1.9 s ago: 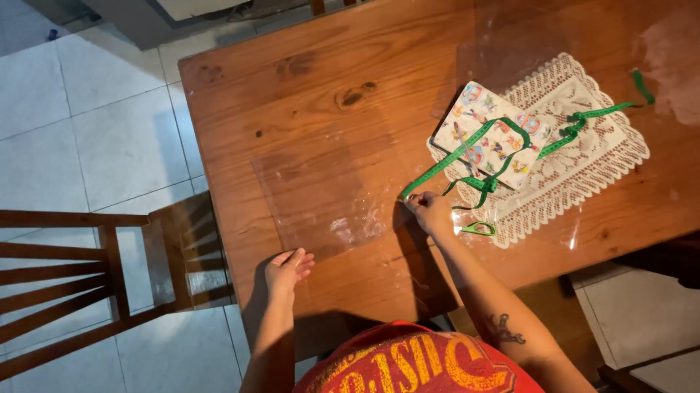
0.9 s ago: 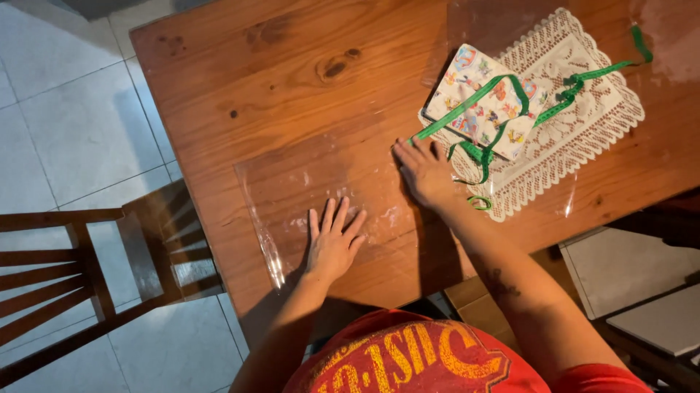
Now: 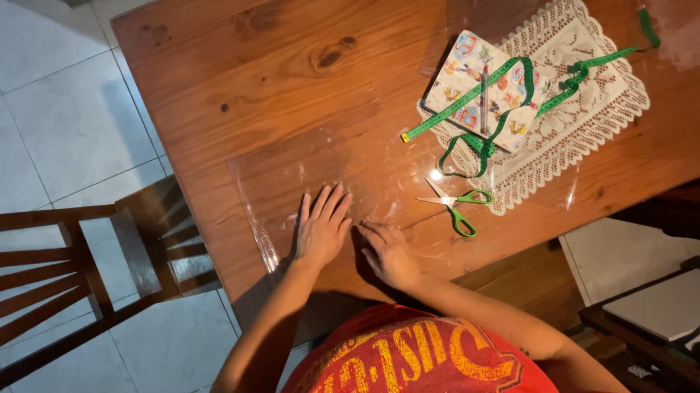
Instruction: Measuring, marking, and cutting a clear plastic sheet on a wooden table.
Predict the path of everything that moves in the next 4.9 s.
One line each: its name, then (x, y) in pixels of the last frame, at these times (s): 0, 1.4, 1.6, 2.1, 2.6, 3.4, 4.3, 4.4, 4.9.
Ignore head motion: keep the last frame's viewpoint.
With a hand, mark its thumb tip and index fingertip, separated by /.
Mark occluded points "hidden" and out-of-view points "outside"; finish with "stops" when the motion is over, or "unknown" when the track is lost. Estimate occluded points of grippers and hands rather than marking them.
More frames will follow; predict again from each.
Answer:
green-handled scissors: (453, 204) (453, 204) (453, 204) (453, 204) (453, 204) (400, 205) (339, 188) stops
left hand: (351, 219)/(350, 194) (309, 156)/(298, 129) (303, 153)/(293, 129) (317, 150)/(321, 133) (317, 162)/(324, 148) (313, 162)/(318, 159) stops
right hand: (361, 249)/(358, 230) (341, 192)/(345, 186) (338, 193)/(341, 186) (344, 192)/(348, 184) (457, 227)/(464, 210) (383, 212)/(396, 205) (329, 203)/(348, 196) (328, 203)/(346, 197) (325, 196)/(345, 195)

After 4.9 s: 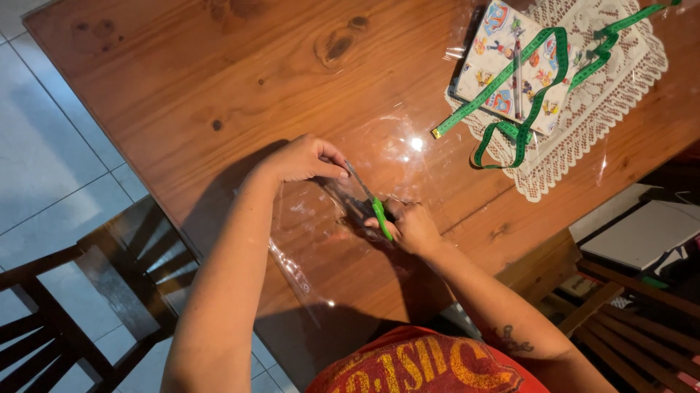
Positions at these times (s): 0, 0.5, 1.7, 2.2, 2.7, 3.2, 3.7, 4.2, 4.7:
green-handled scissors: (374, 202) (375, 201) (371, 196) (377, 191) (437, 205) (439, 219) (478, 195) (490, 202) (490, 202)
left hand: (346, 179)/(350, 172) (350, 180)/(352, 173) (348, 181)/(348, 178) (349, 185)/(348, 182) (349, 165)/(350, 159) (339, 144)/(328, 105) (284, 224)/(246, 203) (353, 310)/(321, 304) (306, 290)/(285, 297)
right hand: (365, 218)/(383, 211) (364, 218)/(382, 210) (365, 215)/(384, 209) (365, 214)/(381, 204) (416, 222)/(428, 199) (419, 242)/(430, 207) (486, 217)/(500, 194) (505, 217)/(514, 196) (460, 266)/(456, 257)

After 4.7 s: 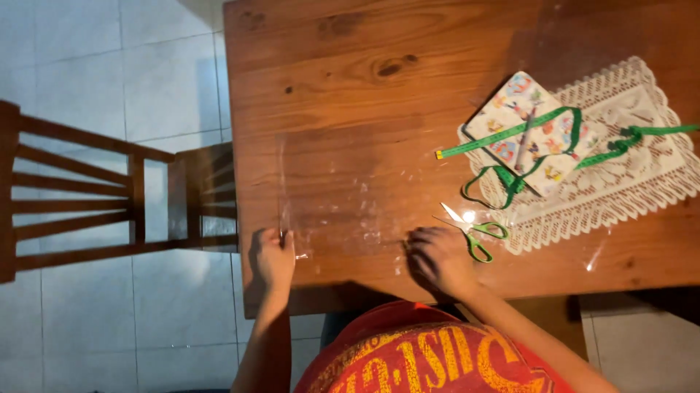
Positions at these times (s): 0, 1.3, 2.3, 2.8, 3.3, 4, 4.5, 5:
clear plastic sheet: (552, 55) (552, 55) (552, 55) (566, 48) outside (464, 98) (347, 266) (337, 207)
left hand: (291, 233)/(274, 232) (295, 157)/(277, 130) unknown
right hand: (410, 256)/(409, 246) (312, 253)/(279, 259) (538, 122)/(541, 116) (588, 62)/(586, 83) outside (516, 98)/(515, 89) (436, 244)/(432, 235) (402, 176)/(401, 182)

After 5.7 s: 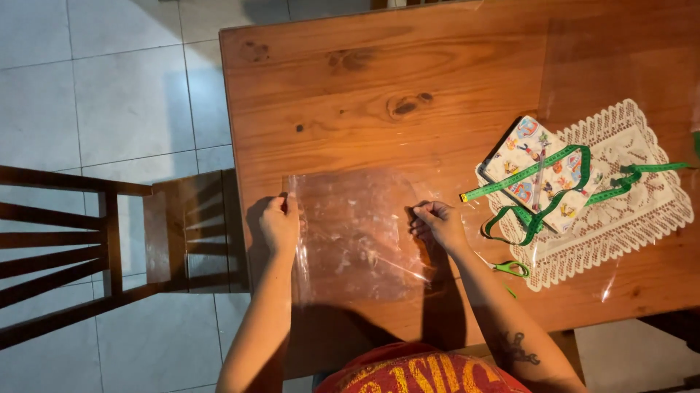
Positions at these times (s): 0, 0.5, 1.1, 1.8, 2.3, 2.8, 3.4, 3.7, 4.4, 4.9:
left hand: (294, 197)/(295, 203) (294, 197)/(288, 205) (295, 200)/(286, 212) (298, 241)/(297, 257) stops

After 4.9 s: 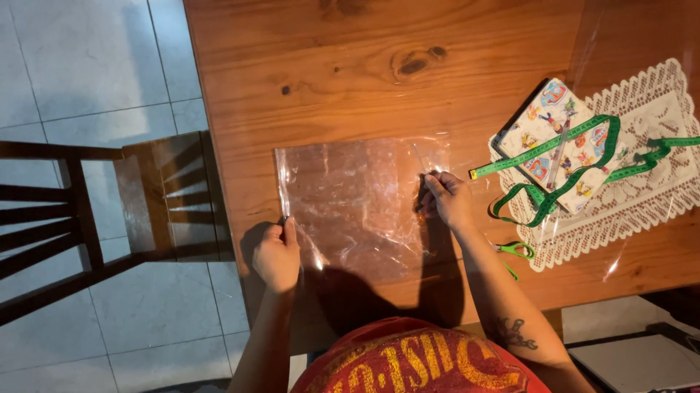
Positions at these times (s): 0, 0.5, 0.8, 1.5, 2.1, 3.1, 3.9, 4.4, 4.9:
left hand: (291, 221)/(289, 239) (298, 261)/(288, 261) (296, 267)/(288, 268) (297, 276)/(289, 279) (301, 277)/(295, 281) (290, 237)/(286, 238) (293, 235)/(285, 239) (298, 248)/(289, 242) (320, 280)/(328, 259)
right hand: (428, 176)/(425, 187) (428, 176)/(425, 187) (424, 187)/(430, 188) (429, 205)/(437, 208) (434, 232)/(440, 235) (432, 196)/(430, 201) (431, 195)/(430, 200) (437, 204)/(465, 185) (372, 282)/(360, 258)

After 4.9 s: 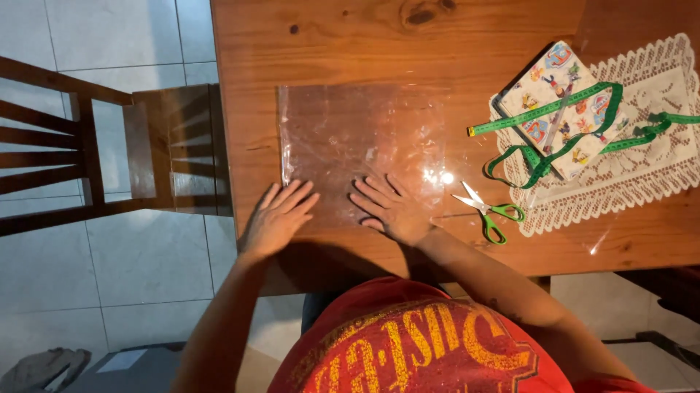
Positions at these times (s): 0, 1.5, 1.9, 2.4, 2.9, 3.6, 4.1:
left hand: (310, 217)/(320, 196) (344, 216)/(342, 182) (390, 179)/(389, 147) (359, 179)/(345, 149) (331, 165)/(317, 133) (376, 259)/(377, 226) (379, 247)/(373, 225)
right hand: (360, 223)/(350, 197) (419, 233)/(415, 212) (421, 202)/(424, 181) (370, 181)/(359, 159) (365, 197)/(354, 165) (490, 202)/(493, 193) (526, 203)/(530, 197)

